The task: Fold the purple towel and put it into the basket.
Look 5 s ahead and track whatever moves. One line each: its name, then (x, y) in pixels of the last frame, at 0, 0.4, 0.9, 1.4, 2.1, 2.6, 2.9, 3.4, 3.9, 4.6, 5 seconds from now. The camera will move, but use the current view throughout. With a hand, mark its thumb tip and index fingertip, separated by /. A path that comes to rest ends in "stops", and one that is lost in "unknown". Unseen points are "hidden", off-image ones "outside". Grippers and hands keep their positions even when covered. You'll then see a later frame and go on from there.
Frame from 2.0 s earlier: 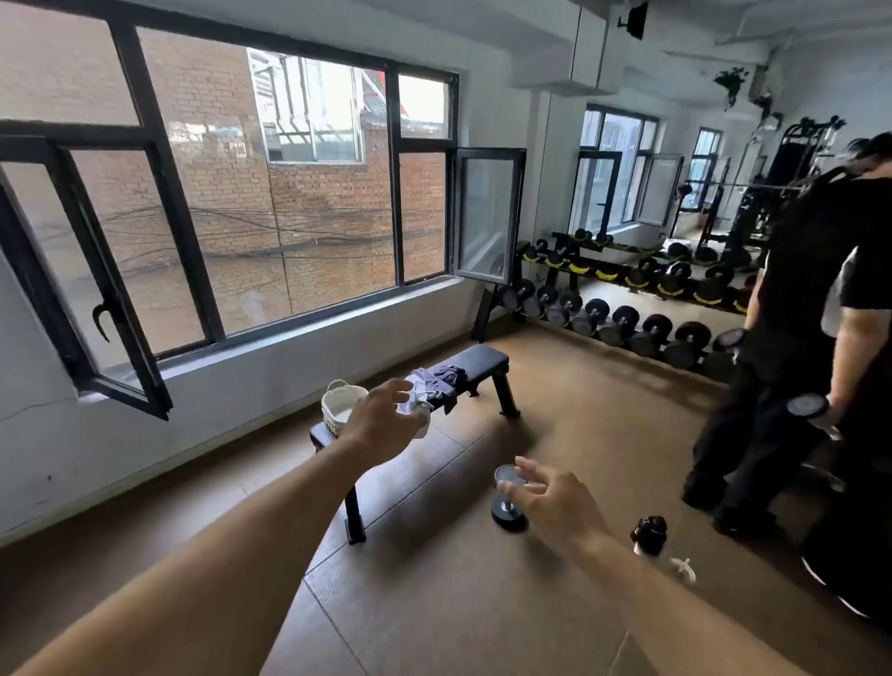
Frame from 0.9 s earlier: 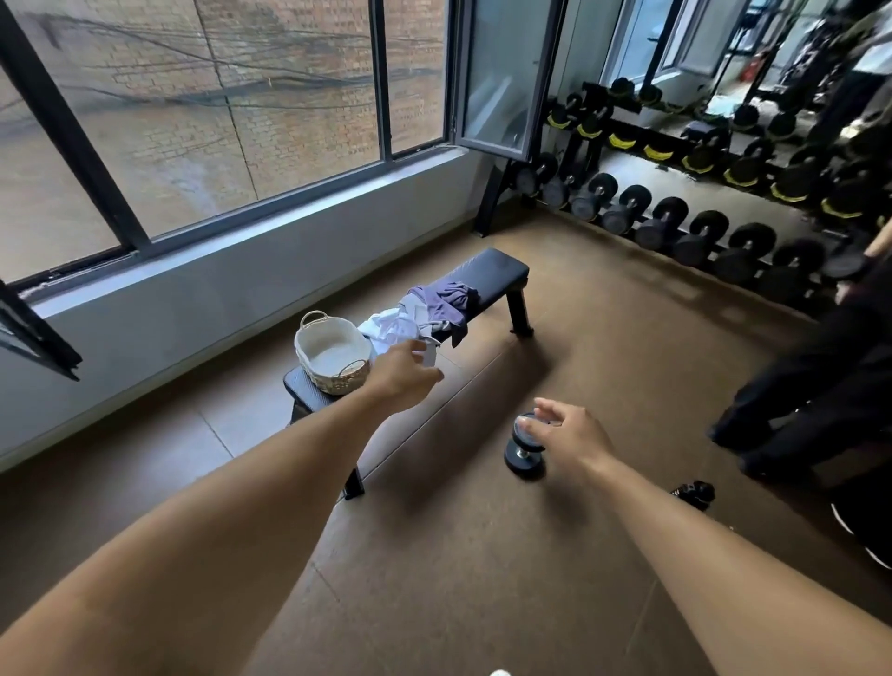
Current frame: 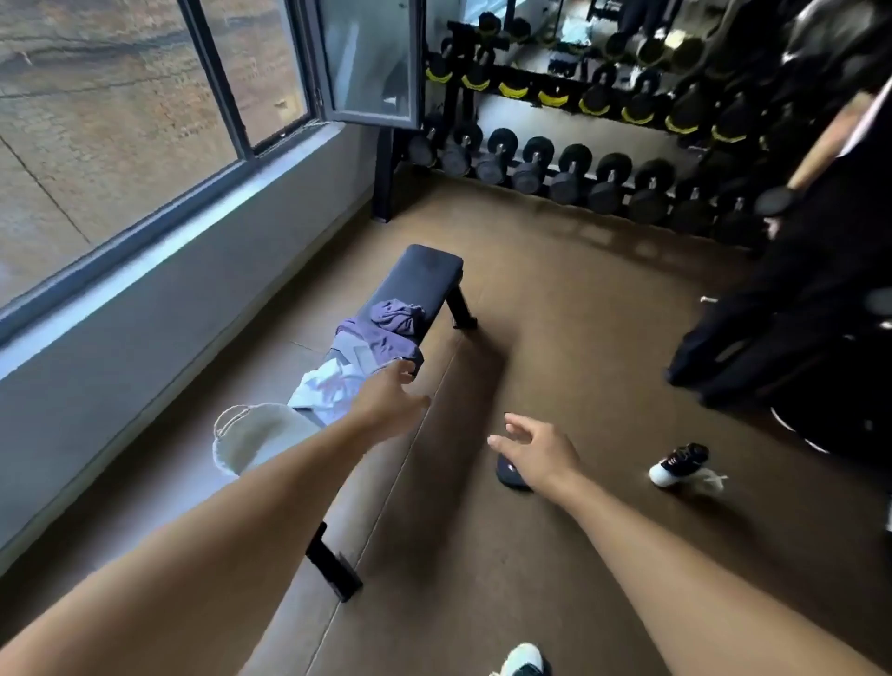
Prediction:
left hand: (427, 397)/(414, 366) (614, 336)/(594, 316) (675, 267)/(658, 255) (641, 227)/(623, 223) (556, 203)/(537, 208) (487, 238)/(472, 252) (466, 272)/(455, 288) (400, 343)/(391, 365) (331, 411)/(316, 430) (346, 397)/(332, 400) (357, 370)/(345, 374)
right hand: (488, 437)/(504, 415) (661, 369)/(668, 359) (731, 306)/(729, 301) (691, 241)/(688, 238) (596, 189)/(582, 188) (520, 200)/(503, 204) (477, 225)/(457, 230) (381, 280)/(366, 290) (333, 340)/(318, 344) (399, 351)/(393, 347) (389, 344)/(376, 343)

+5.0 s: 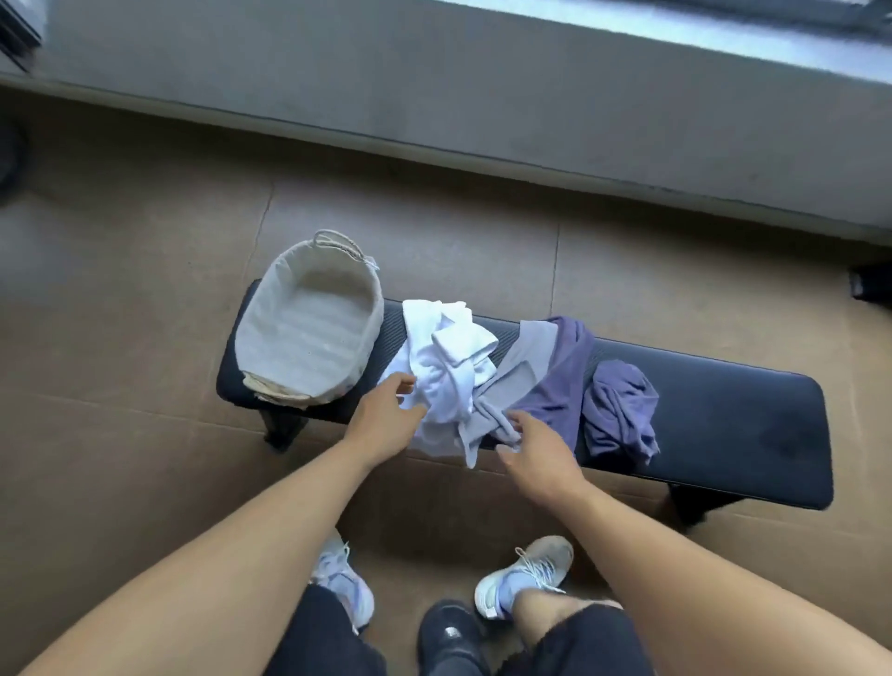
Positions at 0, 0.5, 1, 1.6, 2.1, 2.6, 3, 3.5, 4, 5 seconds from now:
purple towel: (620, 410) (620, 410) (620, 410) (620, 410) (620, 410) (614, 402) (602, 419) (633, 439) (632, 441) (637, 416)
left hand: (422, 407)/(418, 382) (463, 388)/(455, 353) (466, 394)/(448, 355) (501, 432)/(508, 395) (551, 459)/(563, 421) (568, 442)/(562, 423) (590, 414)/(607, 407) (654, 407)/(651, 407) (658, 427)/(656, 403) (598, 371)/(601, 382)
right hand: (500, 447)/(504, 414) (463, 377)/(467, 338) (467, 378)/(467, 345) (526, 429)/(527, 401) (588, 445)/(600, 412) (585, 430)/(605, 406) (607, 431)/(607, 428) (651, 421)/(667, 417) (675, 426)/(667, 423) (706, 425)/(701, 429)

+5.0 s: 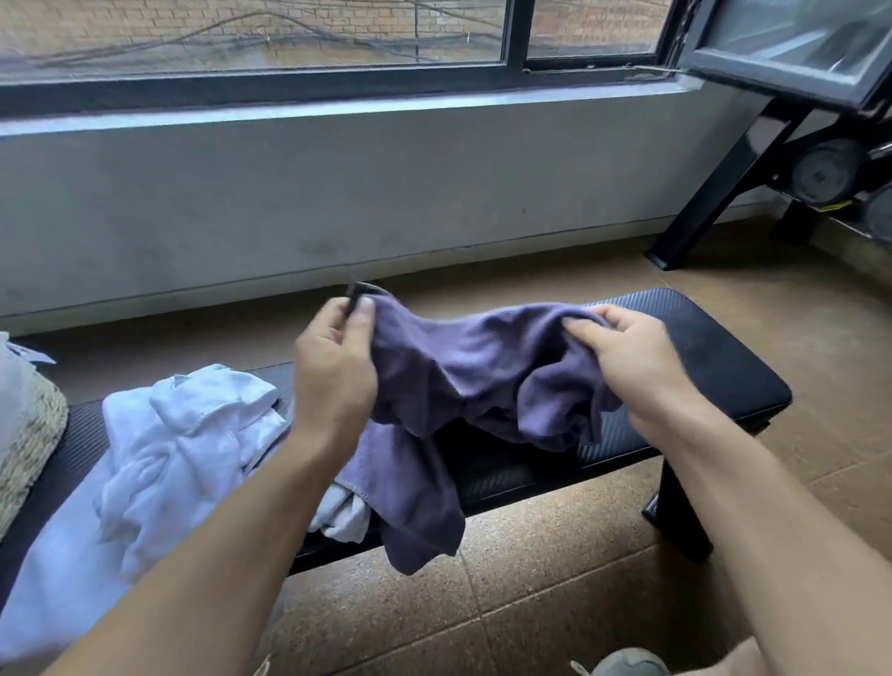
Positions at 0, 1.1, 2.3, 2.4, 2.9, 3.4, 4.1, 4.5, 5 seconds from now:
purple towel: (488, 369) (525, 373) (522, 456) (522, 458) (526, 463) (519, 460) (480, 488) (507, 548) (458, 442)
left hand: (364, 297)/(382, 316) (390, 320)/(403, 322) (488, 364)/(495, 372) (482, 367)/(503, 371) (484, 380)/(519, 376) (479, 365)/(500, 382) (435, 321)/(456, 336) (413, 314)/(436, 322) (330, 290)/(358, 301)
right hand: (570, 322)/(566, 328) (680, 269)/(688, 282) (489, 378)/(497, 383) (488, 374)/(492, 382) (490, 372)/(508, 367) (495, 412)/(499, 398) (534, 559)/(561, 510) (545, 555)/(534, 553) (579, 457)/(603, 442)

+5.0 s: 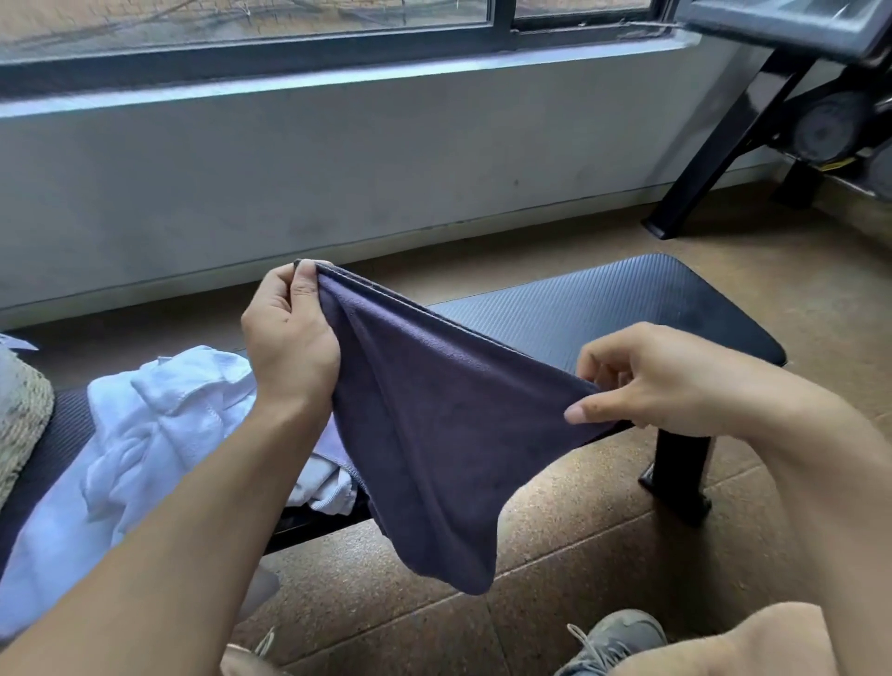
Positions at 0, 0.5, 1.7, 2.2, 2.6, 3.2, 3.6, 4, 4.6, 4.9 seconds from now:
purple towel: (439, 411) (460, 411) (523, 389) (509, 458) (506, 457) (495, 441) (540, 424) (516, 471) (567, 409) (541, 400)
left hand: (301, 260)/(331, 271) (333, 259)/(359, 277) (403, 308)/(402, 310) (472, 343)/(471, 349) (481, 352)/(490, 363) (456, 328)/(445, 341) (487, 378)/(460, 365) (518, 395)/(499, 389) (529, 470)/(520, 455) (452, 449)/(466, 422)
right hand: (561, 420)/(586, 405) (608, 389)/(634, 381) (654, 279)/(673, 291) (488, 392)/(489, 356) (496, 361)/(504, 349) (546, 382)/(573, 375) (587, 372)/(615, 330) (508, 424)/(518, 390) (611, 260)/(610, 261) (637, 281)/(644, 293)

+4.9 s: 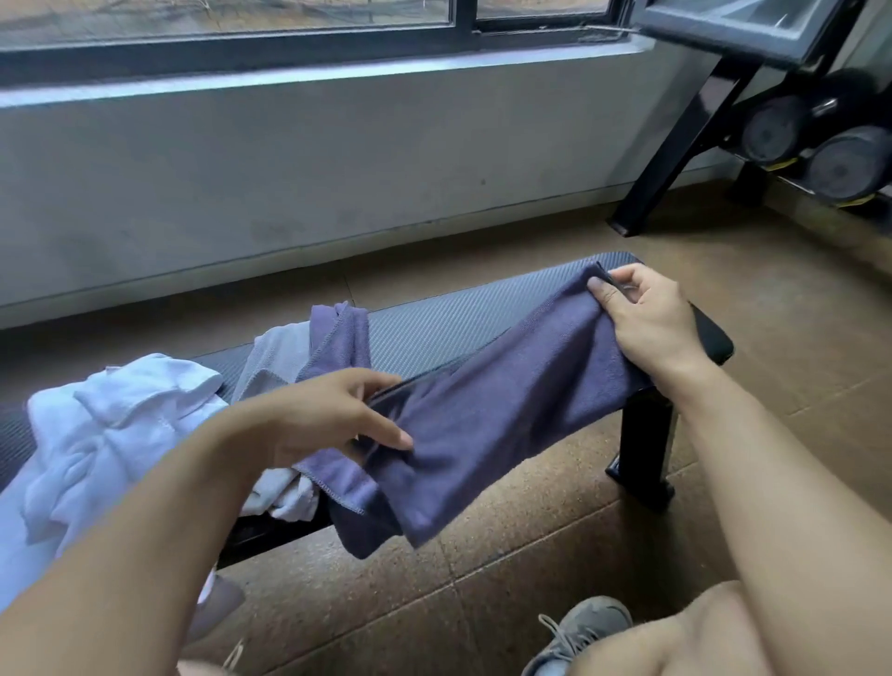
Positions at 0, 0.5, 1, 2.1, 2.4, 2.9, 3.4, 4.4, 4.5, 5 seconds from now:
purple towel: (502, 397) (489, 401) (482, 413) (478, 417) (485, 407) (484, 391) (469, 389) (502, 352) (501, 340) (494, 406)
left hand: (412, 450)/(426, 422) (391, 362)/(391, 360) (401, 354)/(404, 360) (376, 351)/(364, 339) (397, 408)/(381, 381) (399, 365)/(370, 358) (385, 369)/(370, 366) (421, 345)/(385, 339) (424, 336)/(379, 332) (403, 374)/(396, 360)
right hand: (590, 279)/(597, 290) (545, 312)/(555, 289) (399, 389)/(407, 380) (484, 354)/(478, 330) (543, 356)/(574, 341) (564, 329)/(584, 295) (537, 325)/(532, 317) (598, 295)/(587, 286) (610, 281)/(598, 276) (562, 324)/(557, 322)

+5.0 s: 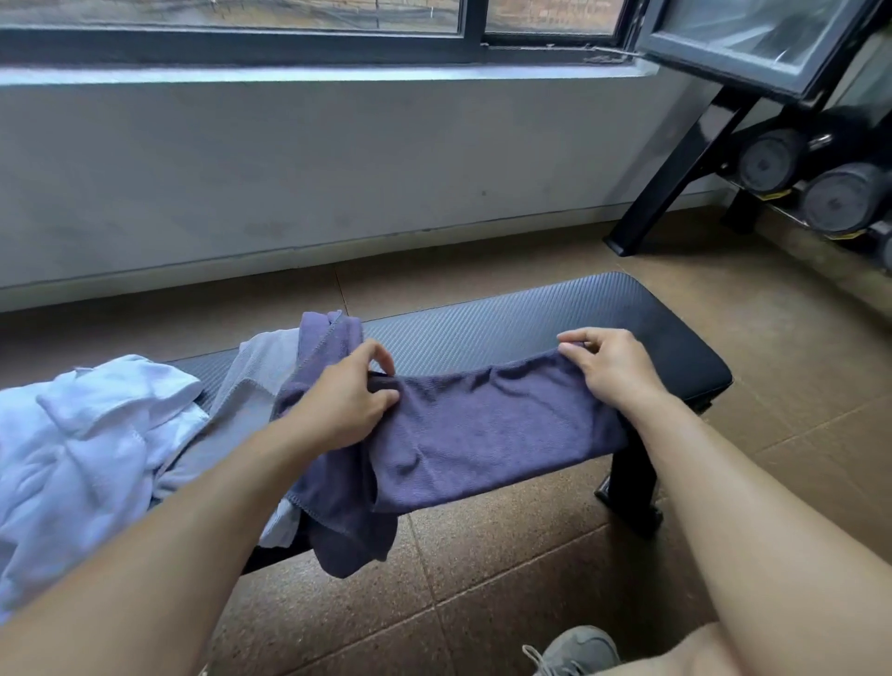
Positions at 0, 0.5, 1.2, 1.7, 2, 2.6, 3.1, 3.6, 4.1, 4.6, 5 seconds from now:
purple towel: (491, 428) (493, 428) (495, 431) (490, 431) (491, 447) (486, 365) (486, 381) (486, 380) (492, 377) (504, 378) (499, 379)
left hand: (396, 389)/(390, 374) (389, 399)/(397, 381) (398, 404)/(384, 383) (402, 394)/(371, 390) (394, 435)/(374, 415) (418, 421)/(401, 408) (461, 410)/(435, 333) (462, 429)/(409, 355) (452, 375)/(443, 332) (502, 393)/(446, 335) (512, 417)/(455, 342)
right hand: (562, 344)/(558, 341) (567, 360)/(567, 355) (574, 360)/(580, 363) (563, 371)/(547, 335) (573, 374)/(563, 379) (612, 367)/(592, 366) (478, 350)/(482, 310) (472, 374)/(495, 331) (463, 353)/(470, 323) (546, 350)/(566, 324) (484, 360)/(498, 323)

